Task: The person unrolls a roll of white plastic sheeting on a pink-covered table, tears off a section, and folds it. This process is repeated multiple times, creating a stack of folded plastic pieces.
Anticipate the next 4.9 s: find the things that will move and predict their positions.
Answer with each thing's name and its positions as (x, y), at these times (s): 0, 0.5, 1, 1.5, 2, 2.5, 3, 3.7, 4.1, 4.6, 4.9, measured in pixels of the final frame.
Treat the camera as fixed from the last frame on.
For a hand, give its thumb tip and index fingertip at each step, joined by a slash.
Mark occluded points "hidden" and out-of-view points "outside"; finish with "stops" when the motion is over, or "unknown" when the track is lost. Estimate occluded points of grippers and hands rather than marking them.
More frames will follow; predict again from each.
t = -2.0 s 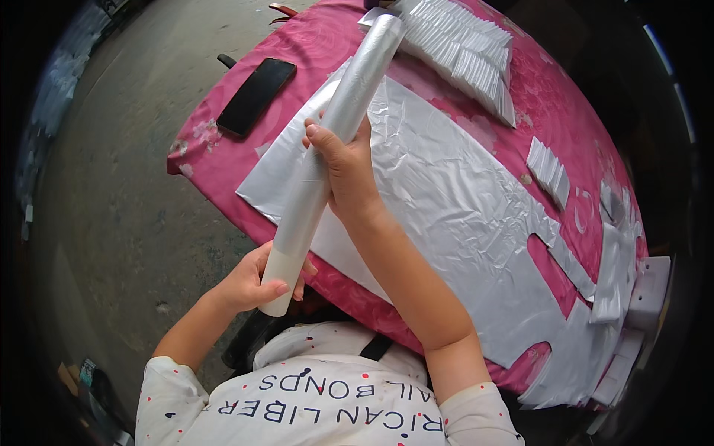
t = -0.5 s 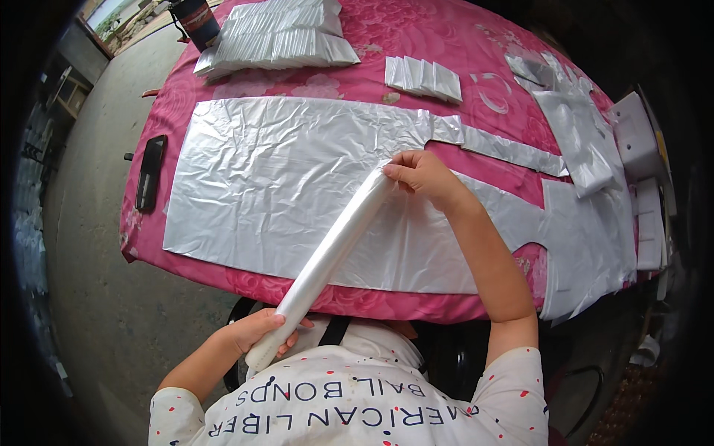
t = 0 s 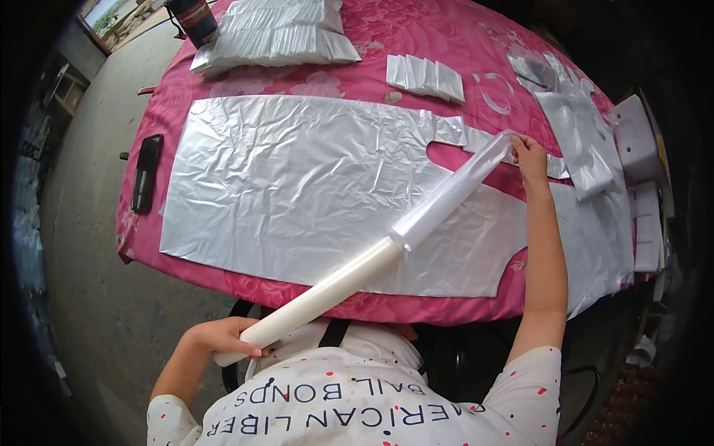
white plastic tube: (318, 301) (351, 247) (356, 238) (372, 233) (394, 220) (369, 136) (368, 146) stops
translucent plastic bag: (452, 192) (372, 200) (370, 188) (357, 204) (358, 230) (354, 219) (352, 241) (367, 235) (353, 195) (355, 194) (357, 200)
left hand: (263, 356)/(272, 343) (291, 273)/(296, 234) (349, 323)/(365, 271) (374, 333)/(380, 283) (353, 320)/(373, 277) (348, 314)/(374, 291) (328, 319)/(349, 308) (336, 258)/(333, 208) (358, 275)/(358, 226) (357, 263)/(352, 210) (341, 237)/(351, 200)
right hand: (511, 135)/(508, 137) (417, 119)/(415, 121) (407, 114)/(407, 112) (388, 246)/(384, 217) (412, 238)/(407, 207) (377, 149)/(373, 122) (379, 268)/(354, 247) (372, 234)/(369, 231) (369, 217)/(373, 229) (373, 217)/(380, 187) (385, 215)/(365, 193)

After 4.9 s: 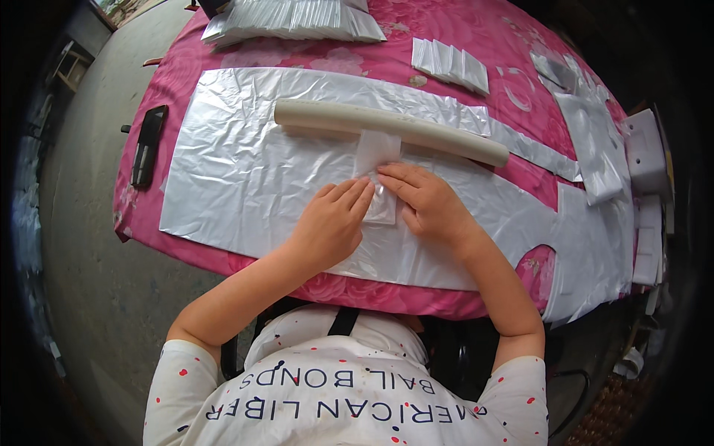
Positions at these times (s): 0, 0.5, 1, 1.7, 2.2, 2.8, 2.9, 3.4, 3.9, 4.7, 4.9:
white plastic tube: (393, 127) (393, 127) (393, 127) (393, 127) (393, 127) (393, 127) (393, 127) (393, 127) (400, 194) (427, 206) (427, 206)
translucent plastic bag: (378, 184) (371, 231) (370, 199) (381, 196) (333, 292) (490, 77) (493, 54) (480, 72) stops
translucent plastic bag: hidden hidden hidden hidden hidden hidden hidden hidden hidden (532, 225) (471, 234)
left hand: (356, 222)/(371, 184) (338, 262)/(367, 240) (354, 214)/(337, 168) (396, 245)/(378, 176) (315, 298)/(345, 277) (313, 270)/(312, 227) (323, 275)/(326, 234) (332, 275)/(340, 240) (406, 240)/(410, 179) (437, 265)/(438, 210) (420, 248)/(421, 243)
right hand: (405, 202)/(386, 178) (389, 251)/(376, 241) (387, 205)/(391, 221) (390, 215)/(401, 218) (395, 286)/(395, 264) (493, 93)/(492, 75) (506, 73)/(504, 62) (451, 129)/(451, 106) (445, 258)/(451, 226) (499, 265)/(505, 244) (380, 304)/(376, 282)

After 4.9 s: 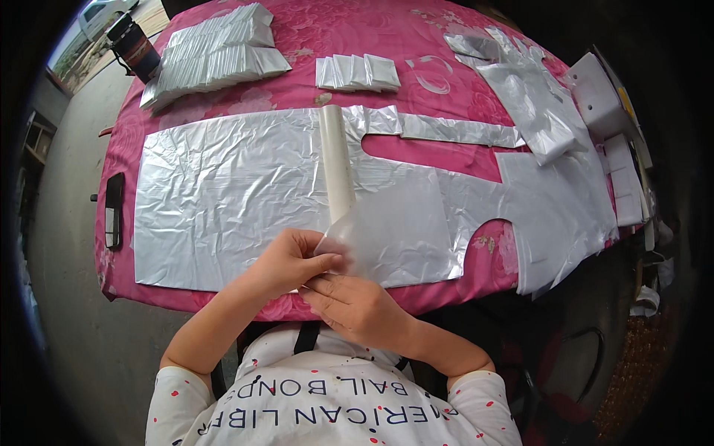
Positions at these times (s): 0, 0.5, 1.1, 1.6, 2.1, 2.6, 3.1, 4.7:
white plastic tube: (341, 206) (341, 206) (341, 206) (339, 222) (352, 225) (347, 223) (347, 223) (338, 222)
translucent plastic bag: (390, 229) (330, 263) (314, 232) (258, 229) (264, 228) (277, 217) (289, 202) (265, 233)
left hand: (341, 253)/(348, 249) (331, 256)/(334, 253) (280, 237)/(280, 243) (149, 224)/(144, 216) (334, 237)/(332, 195) (331, 236)/(329, 195) (332, 241)/(329, 197) (230, 217)/(251, 196)
right hand: (317, 312)/(304, 293) (347, 267)/(355, 254) (562, 258)/(565, 249) (352, 325)/(369, 324) (351, 331)/(368, 330) (340, 170)/(353, 201) (492, 106)/(485, 98) (323, 269)/(313, 225)

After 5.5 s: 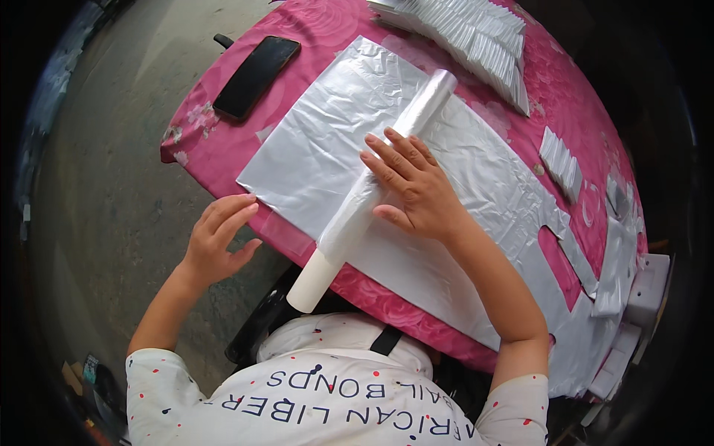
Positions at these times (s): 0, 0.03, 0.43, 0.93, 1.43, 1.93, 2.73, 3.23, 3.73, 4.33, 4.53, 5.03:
white plastic tube: (368, 190) (364, 187) (365, 191) (372, 193) (320, 155) (331, 159) (475, 230) (425, 276) (428, 288) (416, 301) (384, 329) (469, 271)
translucent plastic bag: (363, 173) (361, 173) (358, 177) (374, 169) (338, 119) (346, 119) (516, 219) (462, 266) (454, 272) (504, 250) (507, 258) (471, 245)
left hand: (252, 234)/(258, 207) (260, 240)/(270, 217) (276, 242)/(286, 233) (307, 150)/(304, 146) (265, 170)/(258, 142) (280, 279)/(319, 250) (440, 334)/(437, 296) (381, 320)/(376, 326) (359, 331)/(361, 337) (331, 343)/(333, 329) (303, 346)/(309, 331) (434, 298)/(468, 276)
right hand: (371, 211)/(367, 154) (362, 206)/(357, 149) (367, 218)/(364, 156) (387, 240)/(388, 184) (281, 163)/(284, 126) (333, 113)/(335, 98) (501, 229)/(494, 203) (509, 226)/(507, 216) (515, 232)/(505, 235) (571, 232)/(566, 231) (576, 237)/(572, 235) (535, 200)/(529, 199)

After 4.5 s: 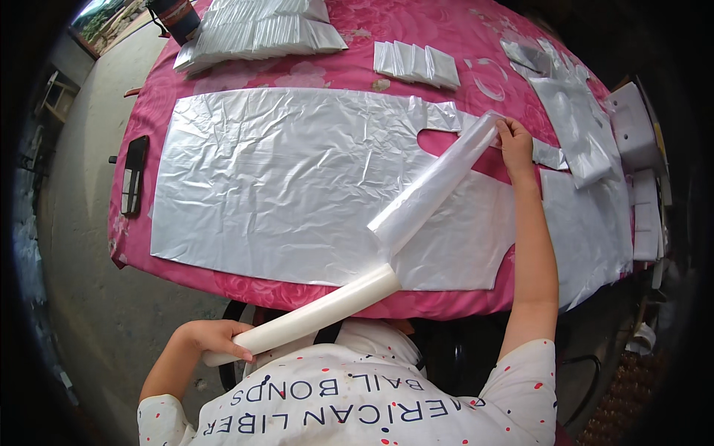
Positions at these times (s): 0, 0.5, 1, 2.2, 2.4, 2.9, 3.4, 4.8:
white plastic tube: (307, 319) (359, 226) (371, 121) stops
translucent plastic bag: (435, 187) (362, 198) (357, 189) (350, 224) (351, 231) (367, 229) (358, 181) (356, 200)
left hand: (253, 360)/(265, 347) (326, 270)/(341, 232) (351, 325)/(372, 273) (327, 315)/(348, 299) (328, 316)/(350, 293) (337, 265)/(338, 203) (359, 260)/(352, 207) (339, 212)/(322, 168)
right hand: (496, 119)/(491, 121) (401, 115)/(399, 119) (392, 154)/(394, 131) (379, 266)/(348, 247) (369, 268)/(348, 243) (374, 234)/(371, 226) (371, 219)/(379, 212) (372, 203)/(379, 219)

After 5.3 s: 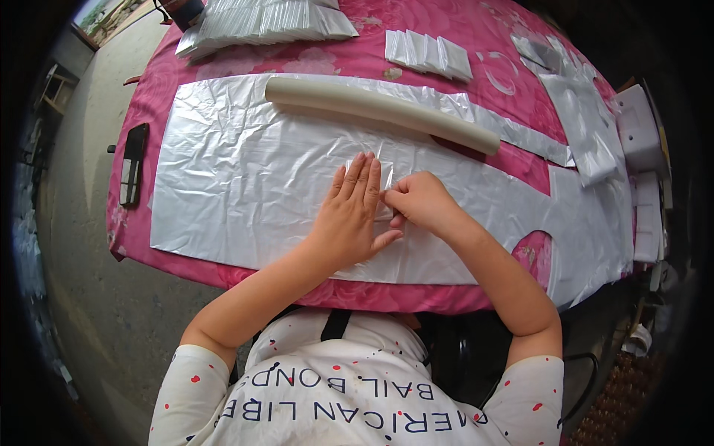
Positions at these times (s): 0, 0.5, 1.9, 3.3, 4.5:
white plastic tube: (385, 110) (385, 110) (385, 110) (388, 200) (391, 206)
translucent plastic bag: (377, 187) (378, 197) (456, 61) (476, 67) (476, 67)
translucent plastic bag: hidden hidden hidden (585, 238) (275, 182)
left hand: (395, 231)/(377, 163) (392, 253)/(373, 173) (322, 279)/(325, 239) (399, 258)/(411, 217) (178, 184)/(178, 167)
right hand: (384, 198)/(390, 211) (402, 234)/(414, 228) (463, 78)/(455, 64) (554, 234)/(561, 222) (372, 320)/(387, 310)

